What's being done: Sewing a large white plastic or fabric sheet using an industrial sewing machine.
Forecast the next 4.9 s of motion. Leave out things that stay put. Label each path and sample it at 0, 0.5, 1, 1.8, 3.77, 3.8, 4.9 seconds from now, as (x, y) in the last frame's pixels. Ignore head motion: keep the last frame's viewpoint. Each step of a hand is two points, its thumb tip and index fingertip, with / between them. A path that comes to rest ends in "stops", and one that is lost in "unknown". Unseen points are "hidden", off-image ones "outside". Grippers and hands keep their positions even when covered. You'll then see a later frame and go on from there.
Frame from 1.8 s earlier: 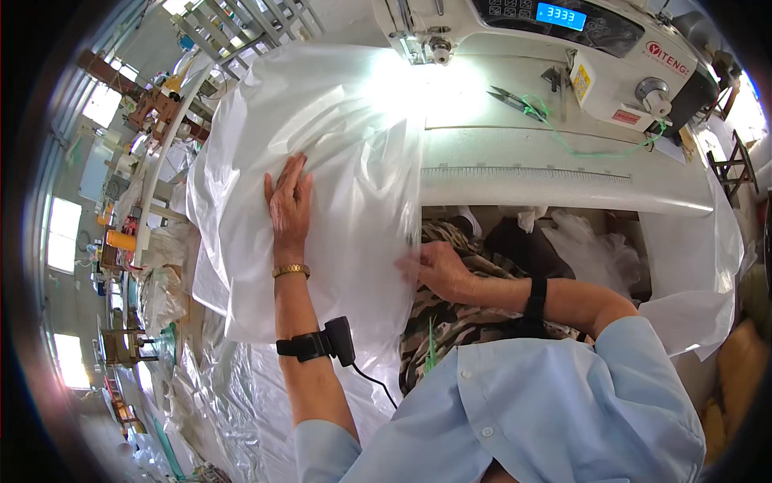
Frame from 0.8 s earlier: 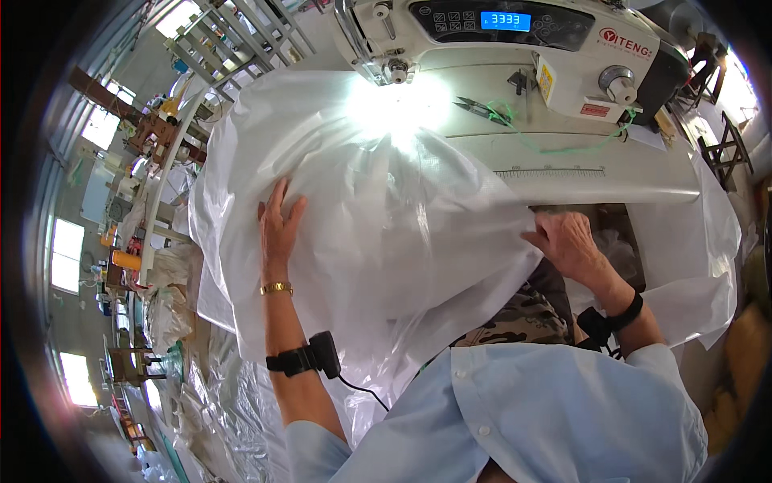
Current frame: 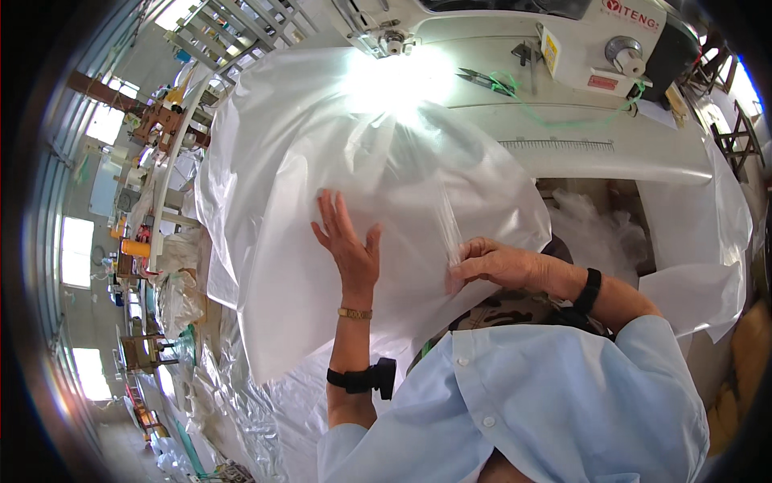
large white plastic sheet: (356, 187) (356, 190) (357, 204) (357, 220) (360, 206) (358, 206) (336, 187)
left hand: (383, 223)/(343, 194) (320, 256)/(322, 236) (388, 281)/(379, 287) (412, 295)/(410, 276) (383, 272)/(378, 282) (383, 271)/(376, 283) (362, 272)/(363, 280)
right hand: (452, 273)/(451, 281) (454, 287)/(452, 296) (444, 302)/(444, 325) (431, 306)/(414, 280) (523, 209)/(535, 198) (535, 204)/(547, 196) (398, 334)/(402, 320)

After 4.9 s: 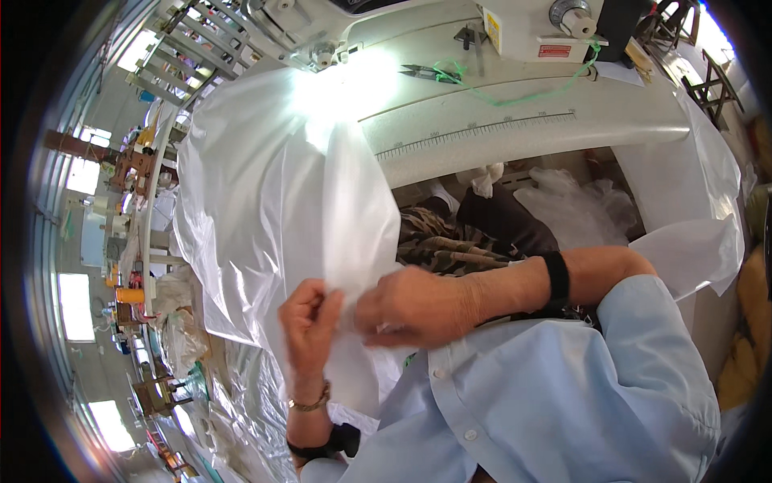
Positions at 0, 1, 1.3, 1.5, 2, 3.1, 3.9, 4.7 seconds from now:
large white plastic sheet: (296, 211) (267, 242) (269, 261) (270, 263) (269, 249) (269, 219) (257, 202) (278, 202)
left hand: (335, 291)/(337, 299) (375, 291)/(374, 290) (371, 299)/(362, 280) (374, 291)/(362, 269) (354, 285)/(349, 271) (386, 222)/(380, 225) (352, 140)/(347, 133) (271, 193)/(276, 178)
right hand: (380, 347)/(382, 332) (366, 210)/(365, 203) (374, 207)/(362, 203) (375, 206)/(361, 203) (371, 192)/(366, 176) (368, 152)/(356, 109) (373, 110)/(369, 107) (389, 280)/(385, 275)

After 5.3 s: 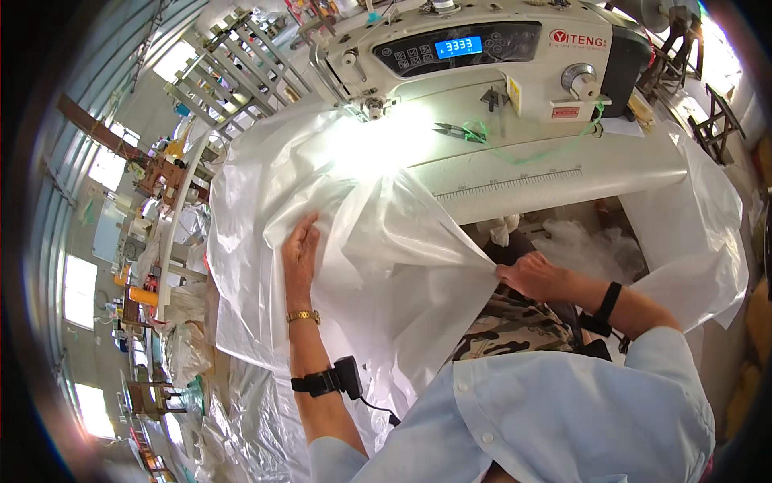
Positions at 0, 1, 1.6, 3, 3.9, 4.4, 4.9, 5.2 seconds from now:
large white plastic sheet: (335, 235) (330, 239) (333, 255) (356, 271) (342, 276) (343, 268) (349, 264) (350, 263)
left hand: (312, 227)/(314, 214) (329, 266)/(321, 238) (414, 341)/(409, 318) (385, 383)/(380, 361) (409, 287)/(402, 289) (330, 289)/(324, 290) (392, 305)/(393, 302) (390, 306)/(394, 300)
right hand: (505, 287)/(502, 278) (401, 259)/(374, 245) (428, 339)/(421, 334) (472, 358)/(481, 344) (440, 391)/(459, 368) (408, 398)/(419, 383) (429, 381)/(430, 376) (424, 378)/(427, 374)

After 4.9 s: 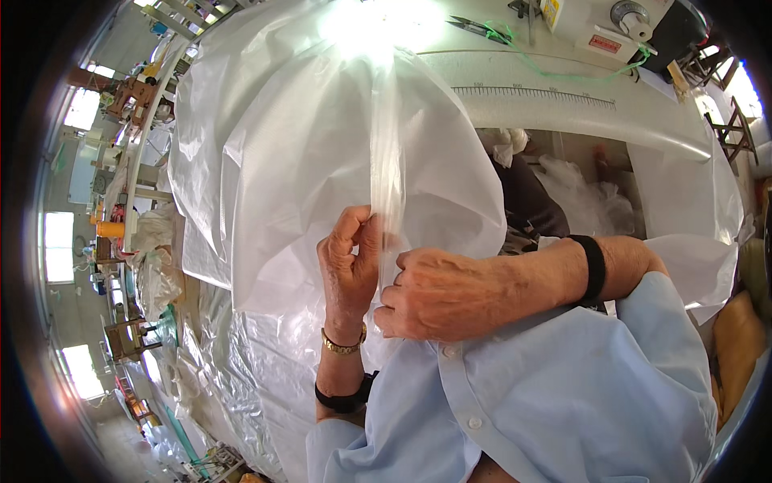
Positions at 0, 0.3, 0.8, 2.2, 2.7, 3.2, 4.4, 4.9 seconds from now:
large white plastic sheet: (326, 163) (328, 161) (328, 162) (304, 138) (267, 90) (287, 138) (277, 148) (263, 153)
left hand: (377, 217)/(378, 215) (375, 220)/(379, 212) (364, 211)/(374, 221) (368, 212)/(368, 221) (320, 159)/(306, 165) (383, 233)/(382, 232) (377, 248)/(365, 214) (376, 227)/(374, 214)
right hand: (415, 318)/(417, 312) (409, 314)/(414, 310) (409, 309)/(419, 298) (394, 280)/(395, 266) (351, 222)/(338, 213) (435, 227)/(421, 217) (386, 204)/(387, 194) (386, 177)/(390, 145)

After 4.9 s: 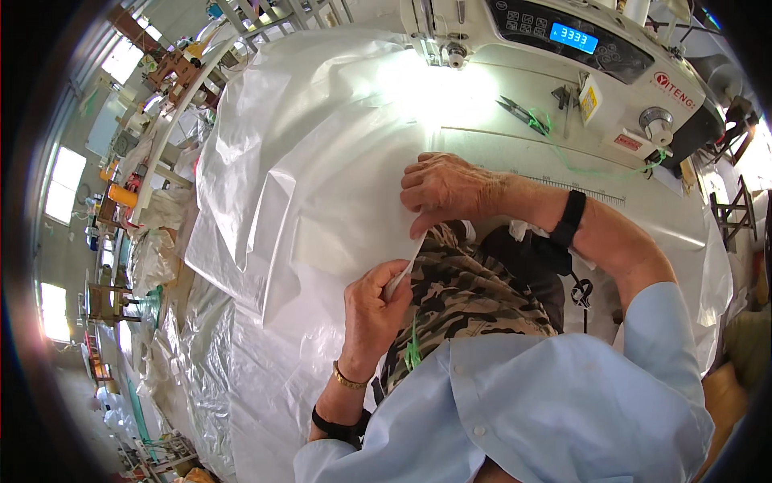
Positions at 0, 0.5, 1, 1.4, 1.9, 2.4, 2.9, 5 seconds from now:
large white plastic sheet: (314, 187) (321, 170) (336, 157) (336, 142) (328, 132) (332, 130) (329, 123) (335, 163)
left hand: (403, 280)/(403, 268) (397, 285)/(399, 268) (406, 280)/(413, 267) (406, 229)/(413, 215) (418, 165)/(417, 163) (432, 149)/(429, 142) (429, 137)/(429, 129) (262, 141)/(262, 147)
right hand: (420, 237)/(429, 209) (423, 194)/(432, 163) (421, 161)/(430, 129) (426, 180)/(428, 121) (432, 152)/(432, 117) (453, 127)/(452, 125) (452, 132)/(445, 127) (447, 119)/(441, 118)

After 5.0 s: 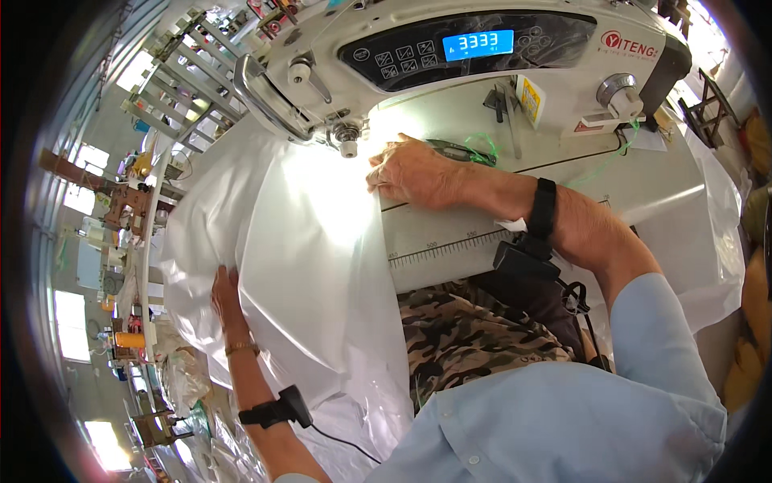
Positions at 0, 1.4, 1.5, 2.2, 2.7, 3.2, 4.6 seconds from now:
large white plastic sheet: (296, 272) (286, 324) (286, 327) (305, 347) (309, 341) (305, 339) (304, 328)
left hand: (226, 267)/(229, 271) (265, 324)/(260, 303) (260, 320)/(256, 300) (275, 342)/(272, 316) (327, 363)/(299, 349) (382, 335)/(369, 323) (416, 405)/(423, 390)
right hand: (378, 189)/(373, 189) (412, 369)/(393, 371) (409, 368)/(391, 367) (474, 368)/(454, 362) (461, 401)/(465, 388) (452, 432)/(462, 417) (432, 359)/(430, 350)

